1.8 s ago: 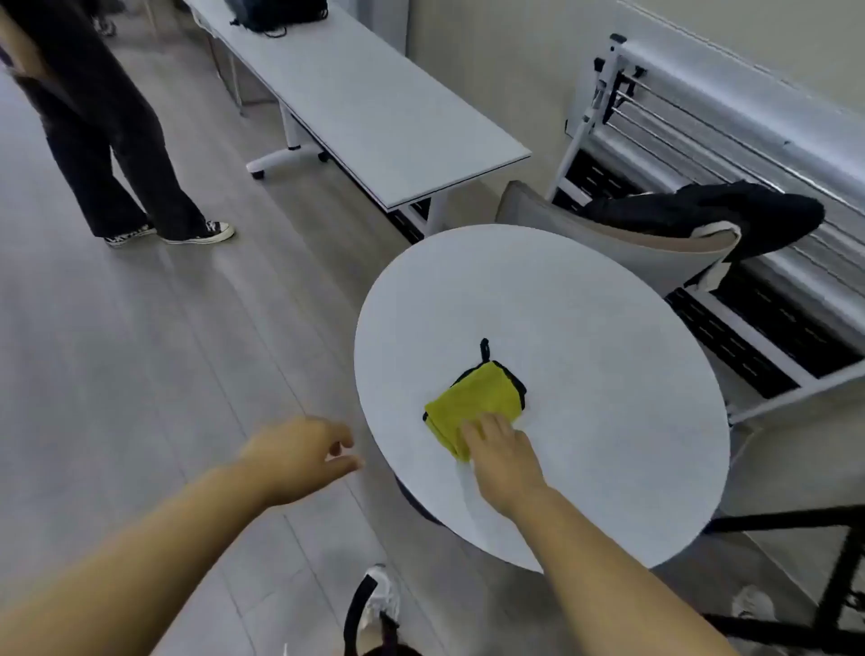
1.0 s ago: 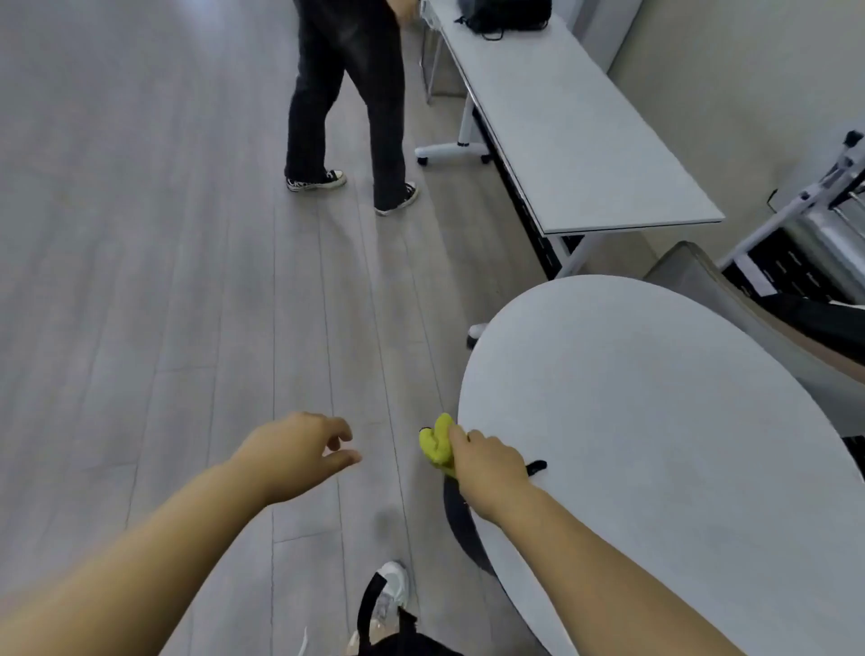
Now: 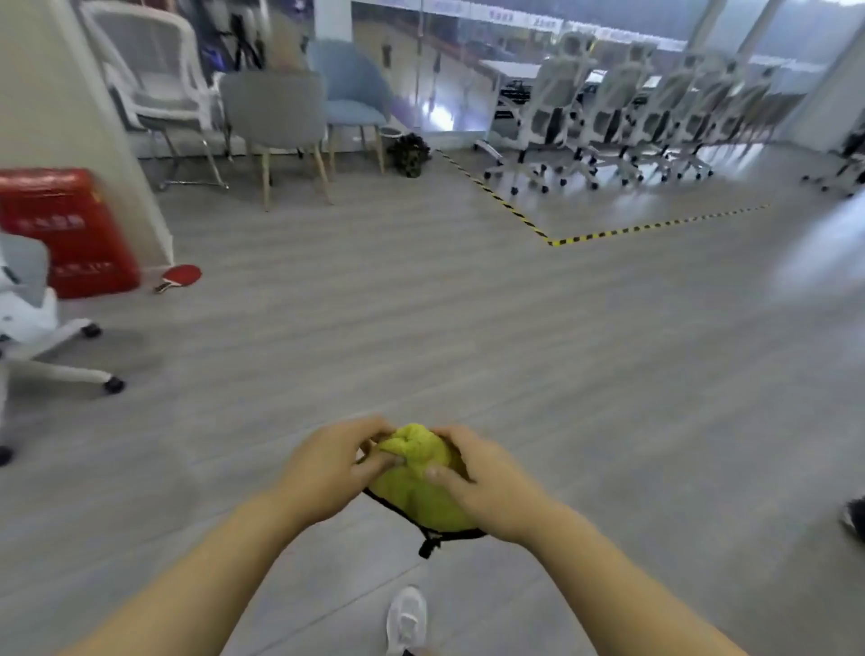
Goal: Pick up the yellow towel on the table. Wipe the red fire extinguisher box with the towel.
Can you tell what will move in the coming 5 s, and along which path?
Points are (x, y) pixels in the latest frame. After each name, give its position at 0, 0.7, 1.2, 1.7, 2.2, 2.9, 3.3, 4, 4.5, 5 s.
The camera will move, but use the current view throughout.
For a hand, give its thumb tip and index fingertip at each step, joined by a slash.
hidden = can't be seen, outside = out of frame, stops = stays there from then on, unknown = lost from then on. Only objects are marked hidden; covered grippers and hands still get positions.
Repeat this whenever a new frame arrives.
yellow towel with black trim: (419, 480) (235, 275) (121, 214) outside outside outside outside outside (76, 138) (179, 143)
white mesh office chair with headrest: (24, 304) (24, 304) (24, 304) (24, 304) (24, 304) (24, 304) (24, 304) (24, 304) (24, 304) (121, 137)
left hand: (404, 455)/(410, 442) (184, 284)/(180, 281) (40, 236)/(34, 241) outside outside outside outside outside outside (75, 133)/(83, 128)
right hand: (423, 464)/(421, 426) (230, 258)/(221, 250) (120, 198)/(116, 193) outside outside outside outside outside (91, 128)/(77, 121) (197, 140)/(181, 124)

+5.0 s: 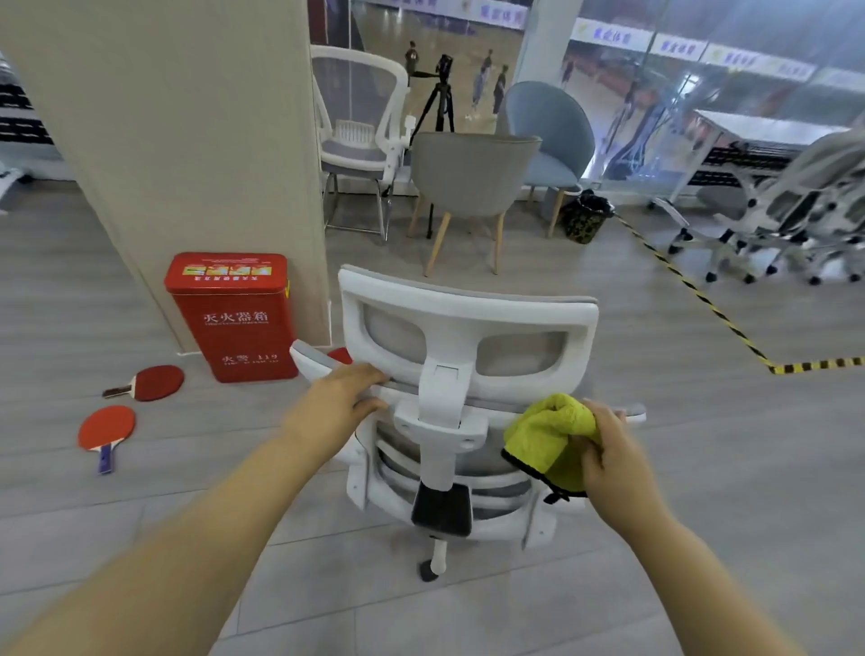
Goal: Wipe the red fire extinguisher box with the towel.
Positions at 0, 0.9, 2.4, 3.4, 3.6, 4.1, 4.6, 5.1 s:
yellow towel with black trim: (551, 442) (414, 446) (250, 245) (247, 269) (259, 260) (258, 260) (235, 276) (235, 255)
white mesh office chair with headrest: (453, 417) (487, 385) hidden hidden hidden hidden hidden hidden
left hand: (380, 401)/(385, 378) (261, 389)/(276, 373) (175, 256)/(174, 260) (211, 271)/(207, 270) (211, 273)/(207, 271) (210, 271)/(206, 267) (199, 272)/(200, 268) (190, 270)/(196, 271)
right hand: (588, 442)/(564, 408) (433, 443)/(431, 431) (253, 240)/(260, 236) (238, 270)/(248, 259) (249, 260)/(260, 250) (250, 259)/(259, 251) (223, 274)/(232, 269) (224, 255)/(233, 246)

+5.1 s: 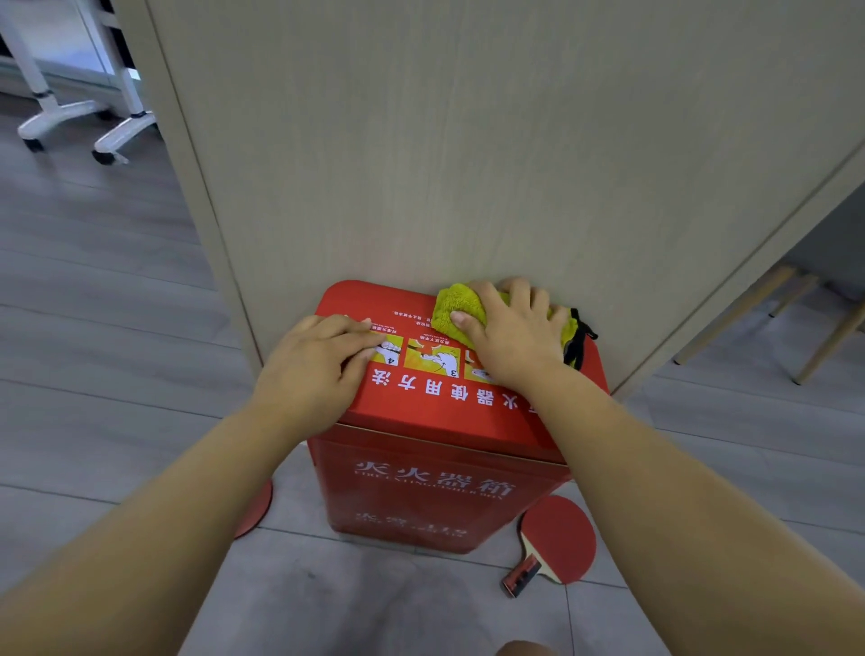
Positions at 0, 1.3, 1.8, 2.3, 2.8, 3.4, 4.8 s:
yellow towel with black trim: (478, 314) (409, 320) (396, 370) (375, 300) (358, 355) (333, 310) (378, 421)
left hand: (371, 347)/(377, 341) (319, 344)/(319, 330) (310, 367)/(306, 337) (302, 364)/(302, 341) (295, 372)/(304, 363) (296, 370)/(302, 368) (277, 397)/(313, 375)
right hand: (456, 309)/(473, 285) (385, 319)/(399, 288) (373, 386)/(375, 337) (347, 299)/(364, 274) (337, 365)/(337, 323) (305, 308)/(318, 280) (334, 433)/(307, 420)

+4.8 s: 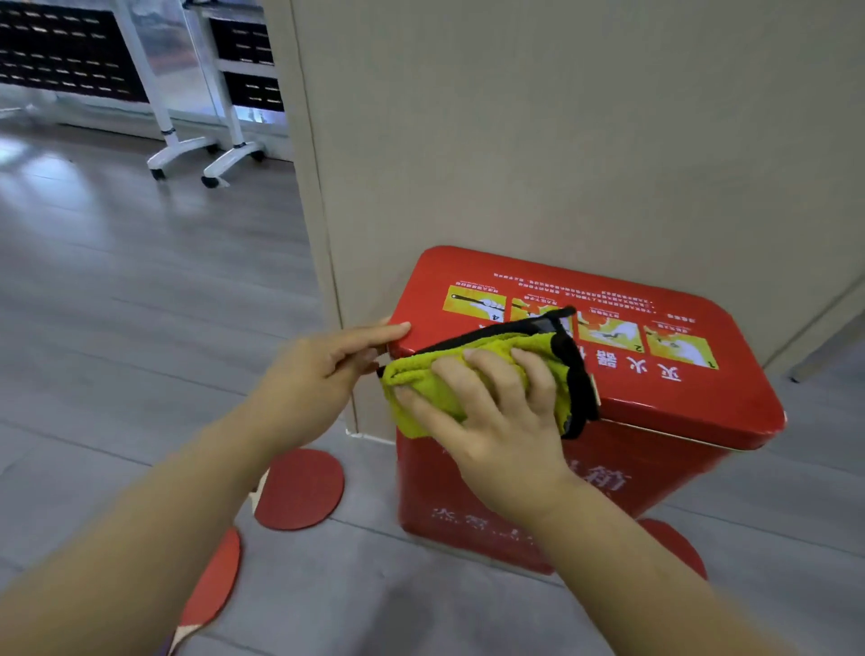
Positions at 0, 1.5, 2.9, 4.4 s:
yellow towel with black trim: (484, 375) (751, 478) (526, 449) (458, 475)
left hand: (375, 349)/(417, 320) (426, 371)/(421, 338) (401, 392)/(398, 349) (403, 400)/(395, 381)
right hand: (437, 384)/(409, 369) (765, 464)/(832, 465) (513, 446)/(500, 423) (441, 477)/(419, 457)

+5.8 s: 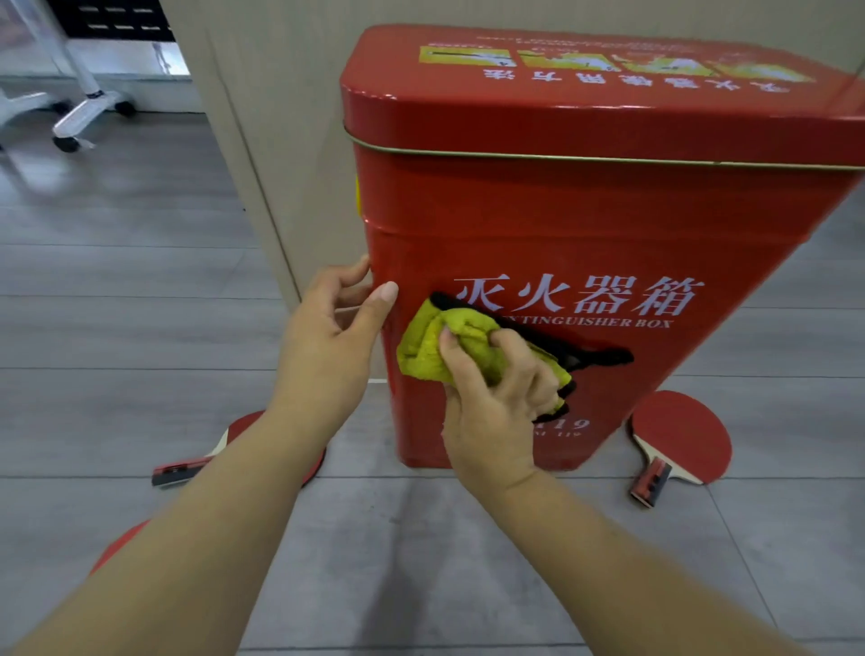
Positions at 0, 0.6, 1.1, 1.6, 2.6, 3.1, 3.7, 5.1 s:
yellow towel with black trim: (473, 346) (501, 386) (635, 381) (538, 377) (568, 416) (565, 426) (453, 443) (478, 447)
left hand: (391, 283)/(379, 263) (412, 321)/(377, 266) (410, 322)/(376, 277) (409, 321)/(380, 296) (420, 359)/(396, 352) (416, 359)/(392, 356) (419, 363)/(397, 360) (428, 386)/(396, 384)
right hand: (460, 360)/(447, 330) (493, 391)/(462, 380) (626, 408)/(663, 365) (512, 393)/(559, 367) (602, 416)/(579, 401) (551, 424)/(594, 409) (429, 441)/(419, 436) (458, 462)/(484, 435)

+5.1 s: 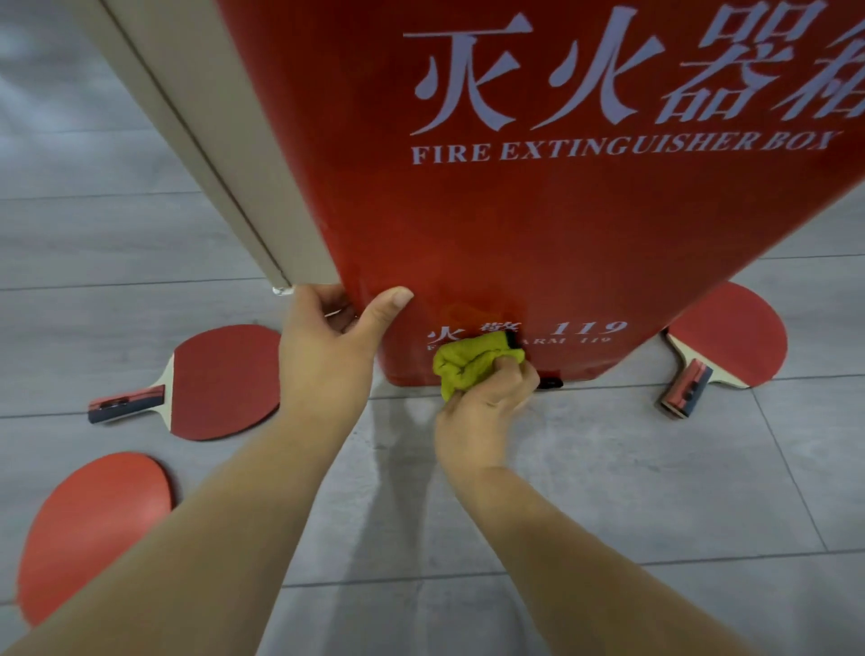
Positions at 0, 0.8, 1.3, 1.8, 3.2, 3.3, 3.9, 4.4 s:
yellow towel with black trim: (477, 361) (524, 383) (622, 383) (698, 436) hidden hidden hidden hidden
left hand: (399, 286)/(356, 286) (398, 288)/(360, 289) (409, 291)/(357, 288) (588, 348)/(556, 336) unknown
right hand: (451, 382)/(484, 346) (534, 405)/(516, 379) (632, 402)/(644, 358) (693, 415)/(724, 369) unknown

